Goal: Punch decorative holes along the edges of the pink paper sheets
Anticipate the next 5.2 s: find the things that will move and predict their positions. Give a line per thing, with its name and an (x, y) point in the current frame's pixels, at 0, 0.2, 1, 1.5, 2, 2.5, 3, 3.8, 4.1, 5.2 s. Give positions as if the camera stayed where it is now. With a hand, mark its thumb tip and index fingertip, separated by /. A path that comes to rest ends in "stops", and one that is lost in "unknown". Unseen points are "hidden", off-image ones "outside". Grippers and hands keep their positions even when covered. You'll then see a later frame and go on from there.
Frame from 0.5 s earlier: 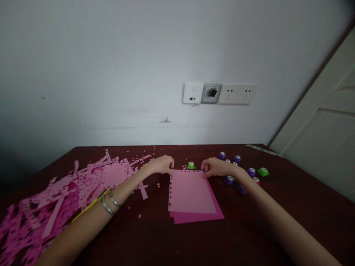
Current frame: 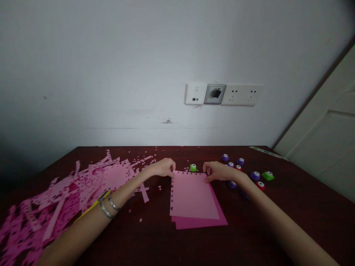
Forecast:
light pink punched paper sheet: (193, 194) (193, 194) (186, 192) (183, 196) (184, 195) (183, 194) (182, 194) (183, 194) (184, 193) (187, 186)
left hand: (175, 178)/(173, 174) (174, 175)/(172, 175) (170, 174)/(167, 175) (179, 175)/(178, 177) (179, 174)/(178, 175) (179, 173)/(179, 175) (179, 172)/(178, 174) (178, 172)/(178, 174) (178, 172)/(178, 174) (206, 215)/(194, 184)
right hand: (206, 181)/(205, 174) (206, 179)/(205, 173) (200, 171)/(201, 173) (196, 173)/(198, 176) (200, 168)/(197, 168) (200, 170)/(192, 163) (199, 169)/(192, 166) stops

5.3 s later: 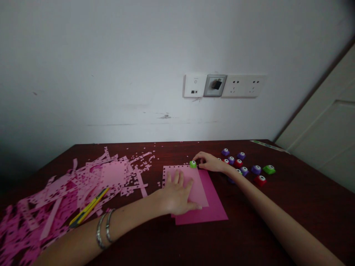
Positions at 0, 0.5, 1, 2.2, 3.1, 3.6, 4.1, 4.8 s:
light pink punched paper sheet: (187, 182) (186, 182) (184, 182) (181, 186) stops
green craft punch: (193, 164) (193, 164) (193, 164) (193, 165) (193, 166) (193, 166) (192, 164) (199, 159)
left hand: (204, 209)/(193, 179) (202, 209)/(192, 179) (200, 208)/(190, 180) (197, 158)/(188, 165) (199, 165)/(188, 165) (198, 161)/(187, 166) (199, 186)/(196, 176) (197, 186)/(196, 177)
right hand: (200, 165)/(193, 162) (201, 161)/(195, 157) (201, 162)/(196, 159) (191, 163)/(202, 167) (188, 165)/(198, 169) (190, 163)/(200, 168) (194, 167)/(193, 162) (200, 162)/(199, 159)

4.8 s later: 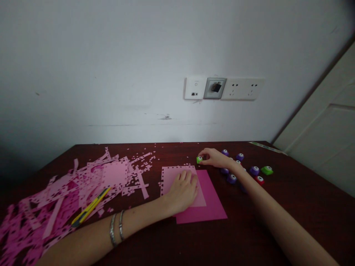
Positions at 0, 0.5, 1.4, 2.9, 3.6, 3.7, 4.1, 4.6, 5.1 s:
light pink punched paper sheet: (181, 185) (181, 185) (180, 186) (196, 159) (199, 157) (202, 157) (202, 195) (198, 198) (197, 197)
dark pink paper sheets: (209, 199) (209, 199) (209, 199) (209, 199) (209, 199) (209, 199) (209, 199) (172, 205) (173, 203)
green craft punch: (199, 160) (211, 161) stops
left hand: (198, 186)/(196, 177) (198, 186)/(196, 177) (172, 173)/(172, 166) (176, 166)/(172, 169) (166, 170)/(166, 169) (167, 172)/(169, 169) (175, 179)/(177, 172) (181, 184)/(178, 174) (181, 183)/(177, 177)
right hand: (200, 162)/(199, 159) (214, 163)/(210, 160) (208, 184)/(206, 187) (210, 162)/(208, 164) (214, 160)/(211, 162) (216, 162)/(214, 164) (215, 197)/(222, 200) (211, 198)/(216, 197) (213, 198)/(217, 197)

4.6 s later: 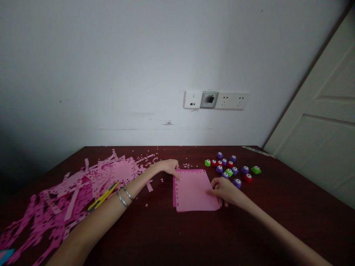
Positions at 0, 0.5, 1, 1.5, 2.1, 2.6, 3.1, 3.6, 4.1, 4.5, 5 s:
light pink punched paper sheet: (196, 191) (195, 191) (195, 172) (195, 175) (238, 168) (221, 195) (204, 211) (200, 214) stops
dark pink paper sheets: (175, 188) (176, 188) (197, 161) (196, 173) hidden hidden hidden hidden hidden hidden hidden
left hand: (181, 179)/(178, 172) (181, 179)/(178, 174) (183, 164)/(179, 162) (186, 173)/(186, 167) (206, 204)/(207, 184) (164, 162)/(161, 155) (177, 162)/(174, 153) (202, 153)/(200, 148) (161, 152)/(160, 149) (137, 146)/(141, 141) (144, 147)/(148, 140)
right hand: (207, 192)/(211, 191) (208, 192)/(212, 191) (207, 171)/(203, 168) (201, 177)/(200, 170) (245, 174)/(247, 171) (231, 197)/(227, 189) (213, 208)/(208, 199) (214, 211)/(209, 204) (210, 209)/(211, 204) (211, 201)/(221, 206) (213, 164)/(207, 160)

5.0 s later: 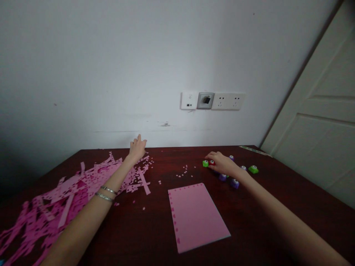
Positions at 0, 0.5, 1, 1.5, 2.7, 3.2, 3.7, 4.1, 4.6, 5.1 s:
green craft punch: (205, 163) (203, 157) (197, 166) (196, 169) (187, 155) (182, 159) hidden hidden hidden hidden
red craft punch: (212, 163) hidden hidden hidden (208, 154) (200, 158) (197, 157) (196, 158) (183, 154) (175, 156)
left hand: (141, 149)/(146, 142) (143, 145)/(148, 143) (146, 148)/(151, 147) (180, 165)/(182, 159) (189, 159)/(187, 158) (183, 162)/(183, 157) (196, 157)/(197, 158) (193, 156)/(196, 157) (180, 156)/(182, 156) (172, 155)/(175, 156)
right hand: (211, 165)/(205, 160) (204, 161)/(202, 158) (198, 169)/(196, 167) (198, 172)/(195, 166) (210, 151)/(208, 155) (201, 153)/(203, 162) (198, 153)/(198, 161) (198, 153)/(197, 160) (185, 150)/(182, 156) (177, 154)/(174, 157)

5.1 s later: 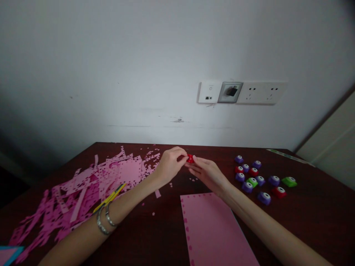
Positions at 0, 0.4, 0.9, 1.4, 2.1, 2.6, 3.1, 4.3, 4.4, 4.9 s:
green craft punch: hidden hidden hidden (196, 161) (197, 160) (193, 151) (193, 150) (193, 150) (193, 150) hidden
red craft punch: (190, 160) (189, 160) (191, 157) (205, 156) (204, 159) (198, 151) hidden (200, 152) stops
red craft punch: (239, 170) (239, 170) (239, 170) (239, 170) (239, 170) (239, 170) (240, 169) (205, 159) (205, 159) (195, 150)
purple craft punch: (245, 168) (245, 168) (245, 168) (245, 168) (245, 168) (245, 168) hidden (228, 160) (227, 160) (220, 160)
left hand: (187, 157)/(190, 159) (185, 158)/(189, 162) (175, 154)/(176, 154) (144, 152)/(144, 150) (199, 165)/(195, 160) (193, 154)/(193, 151) (212, 158)/(215, 155) (201, 156)/(209, 159) (201, 156)/(209, 159) (195, 151)/(196, 151)
right hand: (193, 157)/(189, 159) (193, 159)/(188, 160) (196, 156)/(191, 157) (206, 158)/(206, 156) (204, 160)/(204, 158) (197, 155)/(196, 151) (236, 172)/(247, 174) (229, 155)/(217, 159) (228, 156)/(216, 159) (218, 161)/(218, 163)

